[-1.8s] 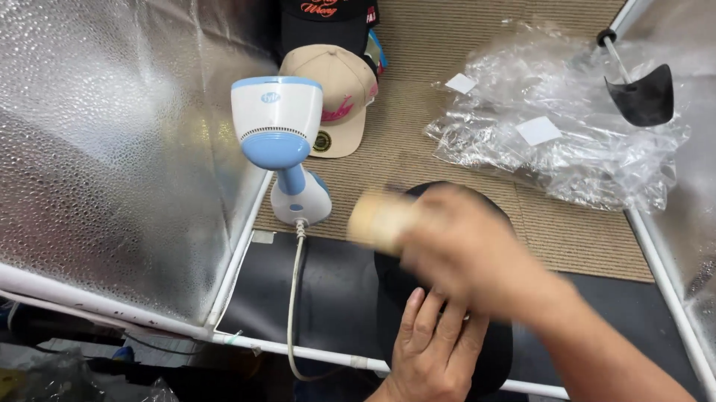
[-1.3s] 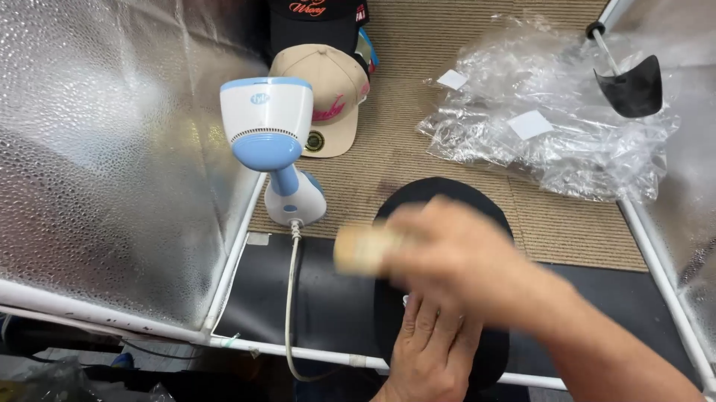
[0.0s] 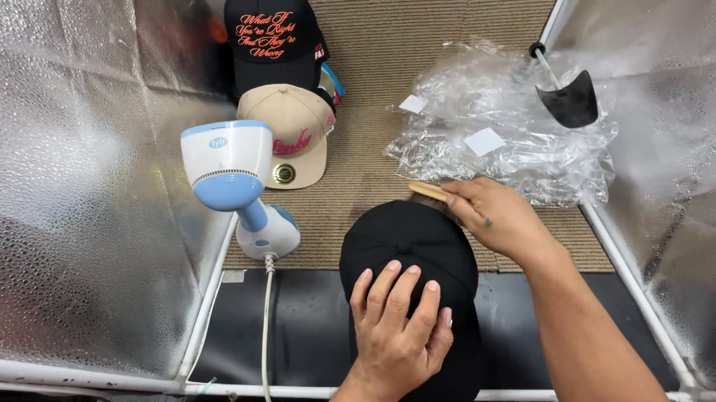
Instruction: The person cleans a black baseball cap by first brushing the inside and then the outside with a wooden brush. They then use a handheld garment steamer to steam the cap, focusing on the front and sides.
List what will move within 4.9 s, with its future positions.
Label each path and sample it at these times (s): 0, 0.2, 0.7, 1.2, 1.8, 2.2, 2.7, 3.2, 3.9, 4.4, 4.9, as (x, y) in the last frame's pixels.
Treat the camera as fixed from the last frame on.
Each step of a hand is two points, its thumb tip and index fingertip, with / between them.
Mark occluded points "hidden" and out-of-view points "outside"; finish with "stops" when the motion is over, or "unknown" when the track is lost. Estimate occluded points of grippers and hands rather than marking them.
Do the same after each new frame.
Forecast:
wooden bristle brush: (443, 198) (399, 222) (405, 218) (469, 207) (425, 166) (451, 207) (432, 192) (413, 182) (440, 182) (423, 221) (471, 244)
black baseball cap with white GANG lettering: (411, 293) (411, 291) (409, 294) (406, 274) (398, 273) stops
left hand: (447, 309)/(436, 284) (447, 309)/(437, 282) (449, 316)/(456, 283) (424, 282)/(367, 228) (414, 271)/(357, 231) (415, 277)/(356, 235) (414, 277)/(357, 234) (420, 276)/(356, 234) (417, 280)/(361, 239) (373, 244)/(351, 242) (363, 238)/(344, 211)
right hand: (449, 194)/(439, 182) (411, 235)/(396, 212) (414, 230)/(398, 209) (485, 206)/(475, 196) (426, 173)/(421, 157) (434, 196)/(423, 201) (430, 187)/(414, 188) (419, 174)/(413, 172) (446, 187)/(444, 171) (437, 248)/(430, 213) (486, 249)/(485, 228)

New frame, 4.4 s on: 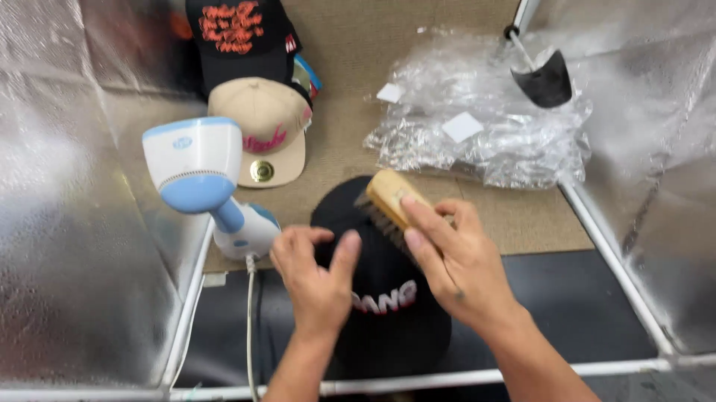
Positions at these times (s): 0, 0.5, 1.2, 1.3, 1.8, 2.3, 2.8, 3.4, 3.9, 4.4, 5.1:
wooden bristle brush: (401, 212) (452, 233) (402, 218) (437, 187) (437, 190) (399, 235) (413, 173) (437, 185) (388, 190) (343, 198) (414, 196)
black baseball cap with white GANG lettering: (383, 271) (383, 270) (382, 275) (383, 273) (383, 272) (384, 275) (383, 275) (401, 281) stops
left hand: (351, 239)/(329, 238) (342, 233)/(321, 207) (344, 237)/(323, 210) (346, 236)/(325, 209) (344, 235)/(324, 210) (342, 237)/(326, 210) (342, 238)/(327, 210) (360, 248)/(340, 219) (370, 211)/(369, 187) (349, 198)/(337, 207) (411, 214)/(411, 192)
right hand: (415, 239)/(407, 204) (466, 236)/(465, 215) (419, 235)/(415, 211) (439, 199)/(447, 182) (442, 182)/(435, 176) (409, 262)/(407, 229) (424, 173)/(417, 165) (443, 190)/(450, 174) (442, 212)/(462, 180) (392, 298)/(409, 258) (386, 298)/(404, 260)

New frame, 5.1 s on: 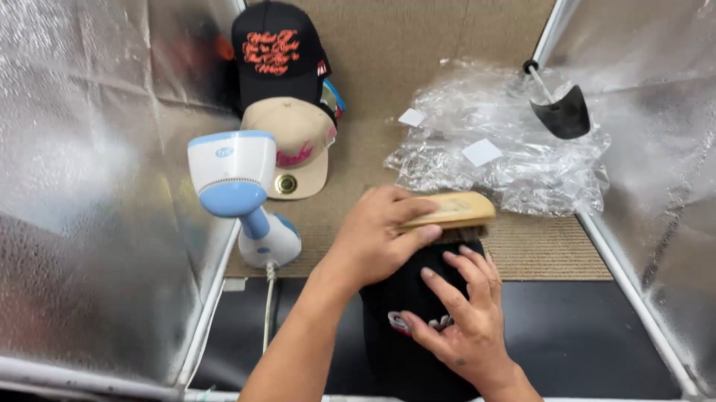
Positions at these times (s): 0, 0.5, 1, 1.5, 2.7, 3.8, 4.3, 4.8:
wooden bristle brush: (439, 214) (400, 215) (368, 205) (348, 264) (390, 243) (426, 236) (435, 219) (404, 259)
left hand: (435, 231)/(436, 211) (399, 242)/(395, 209) (368, 223)/(361, 199) (346, 279)/(340, 256) (400, 278)/(394, 235) (413, 261)/(425, 232) (425, 241)/(434, 211) (400, 303)/(392, 263)
right hand: (405, 312)/(426, 275) (403, 310)/(428, 272) (405, 310)/(428, 273) (407, 309)/(428, 273) (411, 312)/(429, 274) (407, 313)/(427, 274) (407, 313)/(429, 276) (472, 261)/(459, 264)

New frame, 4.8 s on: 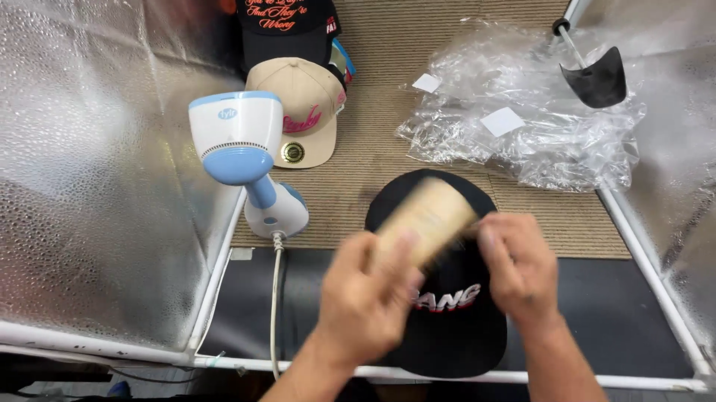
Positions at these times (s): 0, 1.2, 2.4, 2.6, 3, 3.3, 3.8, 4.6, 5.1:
wooden bristle brush: (417, 231) (414, 314) (392, 237) (413, 249) (377, 242) (350, 240) (431, 255) (354, 183) (353, 199)
left hand: (412, 276)/(405, 235) (387, 309)/(394, 287) (403, 270)/(354, 214) (405, 282)/(380, 226) (377, 268)/(348, 226) (358, 264)/(319, 228) (440, 290)/(422, 233) (363, 191)/(341, 181) (354, 212)/(337, 190)
right hand: (488, 233)/(473, 237) (412, 184)/(412, 169) (427, 176)/(415, 171) (427, 174)/(416, 172) (429, 177)/(416, 173) (428, 176)/(417, 171) (434, 175)/(424, 174) (462, 163)/(454, 157) (449, 161)/(453, 142)

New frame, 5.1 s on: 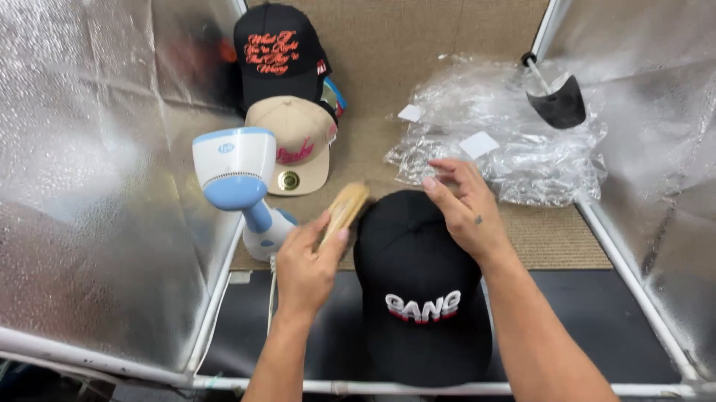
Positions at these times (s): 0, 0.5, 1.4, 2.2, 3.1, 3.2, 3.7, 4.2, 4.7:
wooden bristle brush: (342, 219) (416, 205) (388, 227) (469, 200) (414, 246) (469, 230) (463, 223) (477, 248) (464, 196)
black baseball cap with white GANG lettering: (422, 285) (418, 289) (417, 286) (400, 278) (406, 272) (407, 277) (409, 278) (408, 278) (411, 272)
left hand: (343, 231)/(328, 212) (440, 304)/(412, 268) (445, 305)/(421, 265) (359, 246)/(340, 217) (365, 212)/(365, 193) (366, 213)/(365, 194) (369, 213)/(367, 193) (364, 216)/(364, 196) (368, 208)/(366, 191)
right hand: (424, 180)/(429, 165) (431, 226)/(429, 207) (396, 241)/(387, 219) (487, 200)/(487, 185) (448, 280)/(449, 250) (483, 242)/(485, 220) (474, 240)/(478, 213) (485, 258)/(487, 237) (468, 202)/(472, 192)

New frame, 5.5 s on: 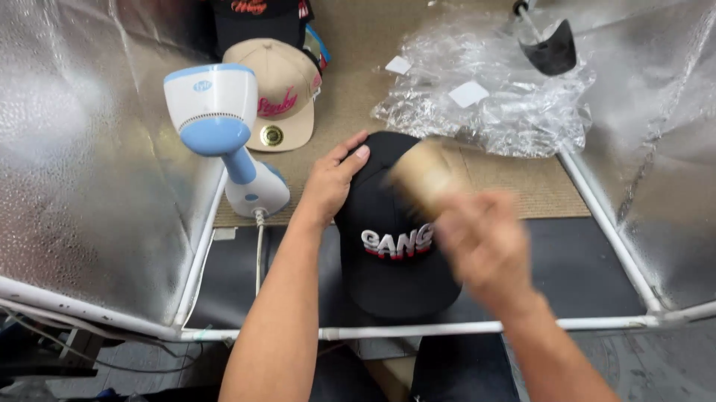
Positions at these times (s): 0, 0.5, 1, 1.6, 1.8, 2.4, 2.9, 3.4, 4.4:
wooden bristle brush: (436, 190) (416, 242) (374, 322) (476, 253) (480, 248) (402, 269) (367, 252) (464, 253) (413, 197)
black baseball cap with white GANG lettering: (398, 223) (400, 221) (407, 209) (402, 212) stops
right hand: (442, 225)/(444, 203) (425, 262)/(426, 237) (375, 347)/(363, 318) (492, 287)/(490, 245) (493, 274)/(482, 230) (415, 276)/(398, 254) (375, 268)/(359, 247) (478, 275)/(470, 235) (422, 227)/(442, 175)

